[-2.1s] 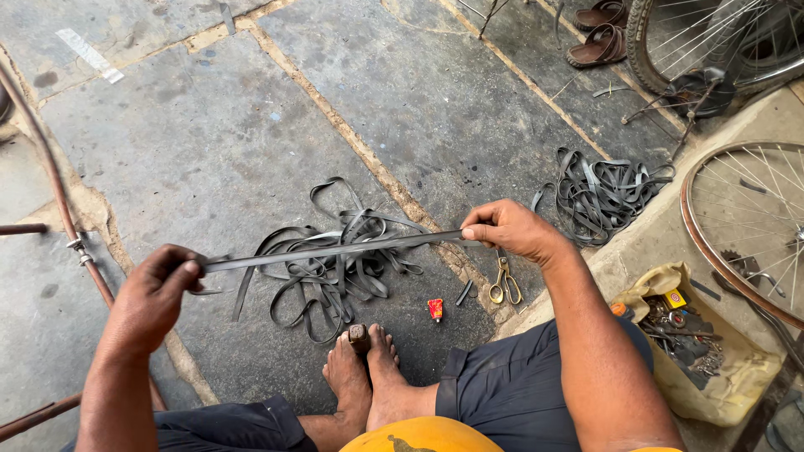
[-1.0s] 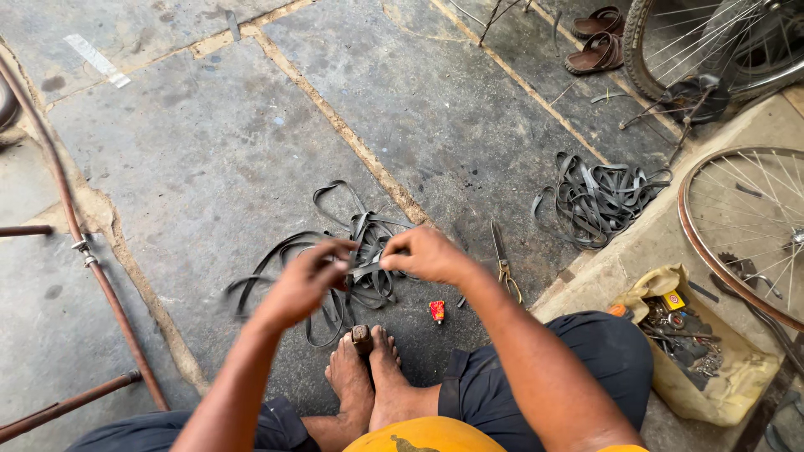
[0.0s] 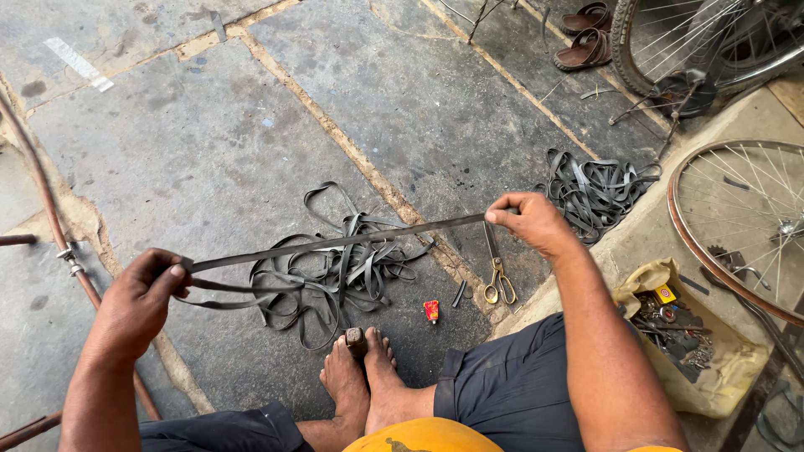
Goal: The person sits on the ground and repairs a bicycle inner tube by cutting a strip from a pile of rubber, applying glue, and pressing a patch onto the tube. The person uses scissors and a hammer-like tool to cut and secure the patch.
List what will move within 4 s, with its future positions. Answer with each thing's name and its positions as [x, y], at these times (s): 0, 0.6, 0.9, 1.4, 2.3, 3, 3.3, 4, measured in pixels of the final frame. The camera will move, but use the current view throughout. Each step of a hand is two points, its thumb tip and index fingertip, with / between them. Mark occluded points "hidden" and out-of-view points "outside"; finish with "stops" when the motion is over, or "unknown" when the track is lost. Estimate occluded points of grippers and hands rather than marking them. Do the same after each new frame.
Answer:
long black rubber strip: [339, 241] [373, 253] [377, 248] [372, 251] [341, 259] [272, 283] [317, 324] [357, 291]
left hand: [183, 267]/[188, 270] [357, 257]/[354, 262] [373, 253]/[368, 256] [372, 258]/[362, 257] [94, 321]/[45, 323] [181, 314]/[152, 281] [286, 265]/[309, 267] [355, 299]/[372, 304]
right hand: [485, 220]/[487, 218] [392, 238]/[383, 239] [386, 253]/[375, 255] [377, 253]/[374, 258] [567, 176]/[552, 180] [377, 283]/[373, 284] [331, 306]/[329, 307] [362, 273]/[361, 280]

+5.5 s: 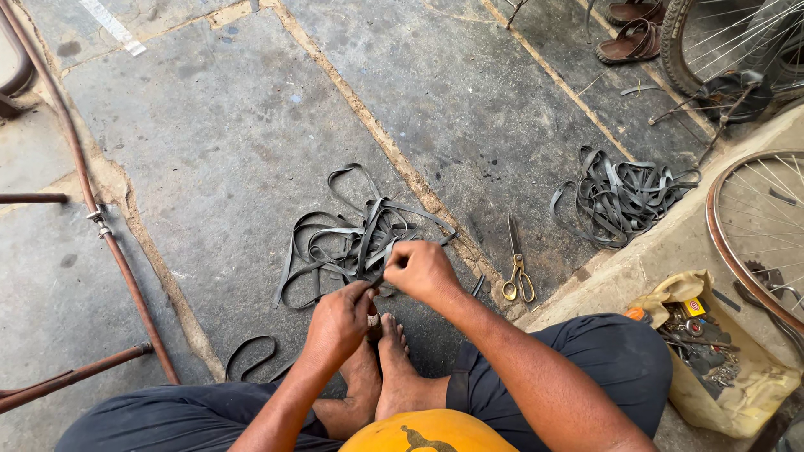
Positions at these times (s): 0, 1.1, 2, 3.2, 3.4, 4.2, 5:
long black rubber strip: [376, 285] [359, 285] [348, 285] [347, 290] [351, 287] [357, 294] [328, 293]
left hand: [368, 293]/[371, 291] [352, 298]/[357, 301] [343, 297]/[357, 302] [342, 301]/[353, 306] [346, 301]/[357, 307] [350, 305]/[351, 311] [323, 305]/[335, 307]
right hand: [397, 266]/[398, 267] [373, 279]/[372, 272] [387, 252]/[387, 253] [400, 244]/[400, 248] [377, 271]/[374, 266] [372, 287]/[374, 283] [410, 243]/[414, 252]

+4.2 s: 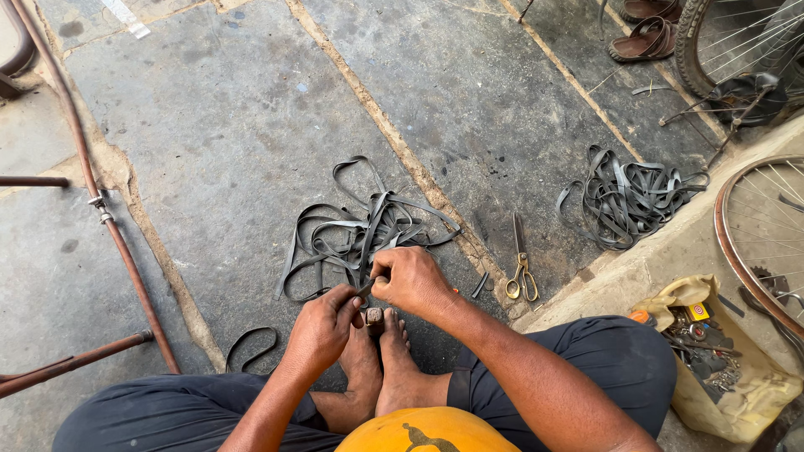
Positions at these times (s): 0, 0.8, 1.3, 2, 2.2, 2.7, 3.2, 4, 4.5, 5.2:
long black rubber strip: [364, 288] [335, 285] [336, 286] [354, 287] [357, 288] [336, 282] [309, 275] [362, 281] [371, 278] [383, 279]
sandpaper-wrapped wooden block: [374, 319] [374, 319] [374, 319] [374, 319] [374, 319] [374, 319] [399, 246] [415, 256] [398, 302] [419, 288]
left hand: [357, 299]/[358, 305] [329, 298]/[341, 301] [334, 295]/[344, 298] [354, 295]/[363, 300] [354, 296]/[365, 299] [333, 290]/[344, 289] [310, 283]/[319, 281] [359, 289]/[365, 278] [370, 287]/[372, 279] [375, 291]/[381, 279]
right hand: [379, 282]/[381, 277] [418, 239]/[422, 247] [366, 327]/[366, 307] [361, 283]/[360, 278] [361, 282]/[362, 279] [358, 295]/[360, 271] [415, 256]/[426, 250] [416, 278]/[421, 240] [382, 299]/[410, 241] [409, 261]/[431, 217]

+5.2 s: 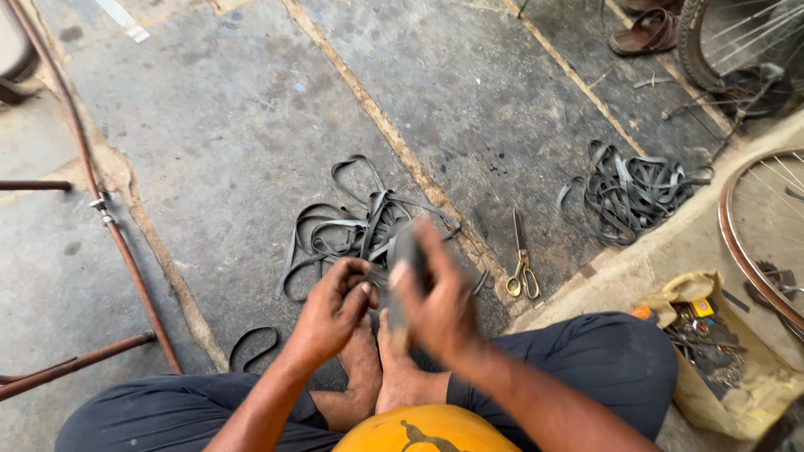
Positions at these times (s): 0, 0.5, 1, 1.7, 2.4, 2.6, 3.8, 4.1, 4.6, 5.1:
long black rubber strip: [374, 279] [379, 285] [374, 282] [380, 293] [376, 286] [377, 293] [380, 278] [389, 292] [390, 295] [396, 300]
sandpaper-wrapped wooden block: [402, 286] [410, 283] [396, 301] [403, 258] [402, 291] [396, 281] [406, 288] [412, 252] [417, 252] [430, 250]
left hand: [367, 291]/[373, 279] [370, 294]/[373, 284] [370, 292]/[375, 282] [380, 301]/[387, 285] [368, 298]/[378, 282] [378, 304]/[386, 288] [374, 289]/[379, 280] [386, 295]/[389, 287] [387, 299]/[391, 291] [388, 308]/[397, 295]
right hand: [397, 260]/[418, 216] [400, 261]/[425, 216] [391, 277]/[413, 228] [400, 241]/[422, 205] [405, 280]/[420, 232] [392, 271]/[411, 228] [403, 265]/[427, 217] [407, 229]/[431, 196] [412, 233]/[436, 198] [424, 234]/[450, 206]

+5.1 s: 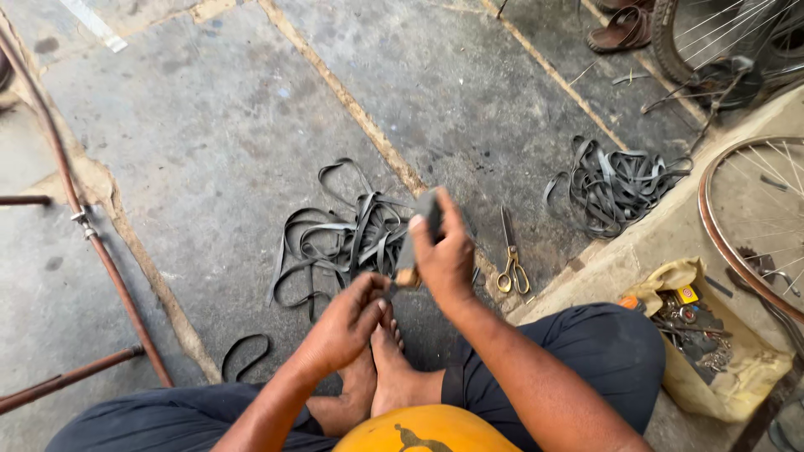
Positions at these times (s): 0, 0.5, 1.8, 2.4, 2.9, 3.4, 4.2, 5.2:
long black rubber strip: [388, 290] [380, 287] [350, 277] [361, 284] [369, 291] [377, 299] [367, 295] [375, 287]
sandpaper-wrapped wooden block: [418, 239] [419, 228] [408, 255] [379, 281] [387, 269] [400, 259] [388, 314] [396, 267]
left hand: [380, 299]/[389, 285] [372, 294]/[380, 277] [350, 284]/[356, 281] [363, 291]/[369, 279] [369, 301]/[377, 288] [376, 305]/[385, 290] [371, 305]/[381, 286] [376, 297]/[382, 287]
right hand: [413, 223]/[438, 194] [413, 218]/[435, 184] [390, 260]/[392, 226] [372, 265]/[387, 220] [384, 255]/[400, 217] [397, 243]/[418, 204] [390, 285]/[406, 239] [391, 256]/[411, 213]

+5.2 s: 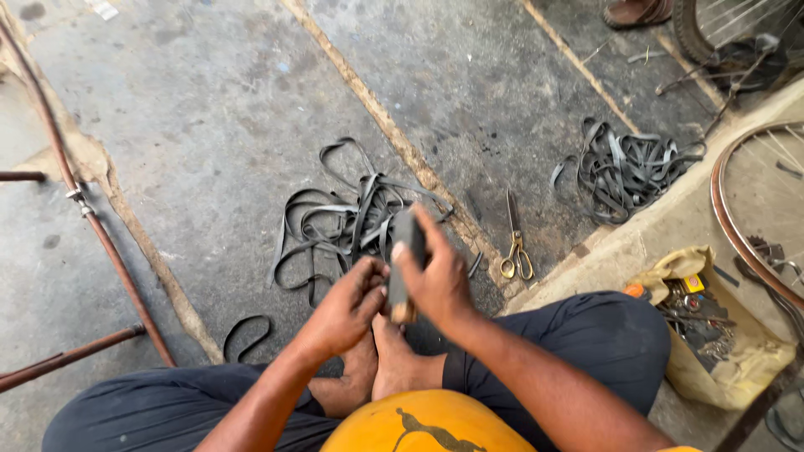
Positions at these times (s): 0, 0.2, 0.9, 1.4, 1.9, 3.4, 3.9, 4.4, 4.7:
long black rubber strip: [383, 282] [379, 278] [375, 282] [382, 290] [386, 285] [345, 299] [302, 305] [350, 283] [346, 273]
sandpaper-wrapped wooden block: [406, 264] [408, 276] [394, 268] [406, 252] [412, 244] [419, 232] hidden hidden hidden
left hand: [384, 293]/[390, 282] [371, 287]/[377, 275] [376, 292]/[386, 279] [381, 297]/[391, 279] [381, 291]/[387, 280] [313, 283]/[321, 263] [298, 304]/[302, 299] [347, 293]/[351, 283] [345, 284]/[346, 262]
right hand: [401, 252]/[423, 208] [406, 265]/[429, 219] [392, 257]/[412, 212] [404, 236]/[424, 197] [406, 227]/[430, 189] [415, 222]/[432, 186] [379, 307]/[381, 281] [368, 311]/[370, 302] [368, 296]/[369, 268]

